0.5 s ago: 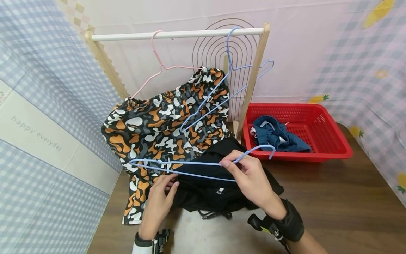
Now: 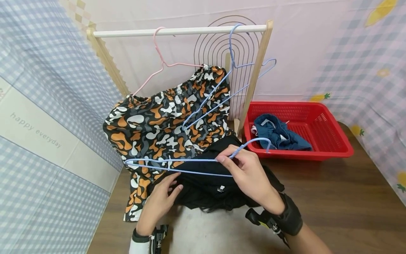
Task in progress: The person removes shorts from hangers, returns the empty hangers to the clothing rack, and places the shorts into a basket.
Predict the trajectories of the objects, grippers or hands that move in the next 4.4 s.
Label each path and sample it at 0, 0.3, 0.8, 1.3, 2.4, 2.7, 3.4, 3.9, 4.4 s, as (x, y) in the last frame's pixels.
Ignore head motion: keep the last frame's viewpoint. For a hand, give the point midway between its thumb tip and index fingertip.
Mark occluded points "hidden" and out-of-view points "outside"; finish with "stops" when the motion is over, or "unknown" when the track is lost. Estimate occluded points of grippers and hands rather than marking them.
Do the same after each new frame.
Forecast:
blue wire hanger: (221, 168) (220, 166) (220, 166) (219, 167) (220, 168) (218, 167) (201, 163) (187, 160) (176, 152)
left hand: (182, 178) (174, 173) (165, 171) (154, 162) (146, 161) (141, 163) (122, 168) (108, 173) (101, 176)
right hand: (219, 159) (218, 158) (218, 158) (218, 159) (218, 161) (217, 161) (210, 159) (196, 154) (182, 144)

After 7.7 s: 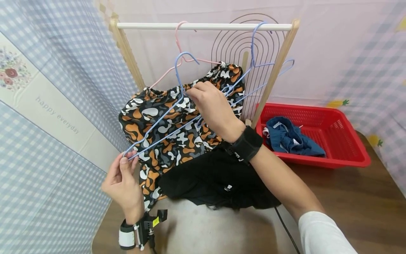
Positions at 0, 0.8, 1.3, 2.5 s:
blue wire hanger: (187, 111) (194, 101) (199, 93) (207, 80)
left hand: (127, 154) (134, 143) (141, 137) (151, 124)
right hand: (188, 97) (197, 87) (201, 78) (210, 63)

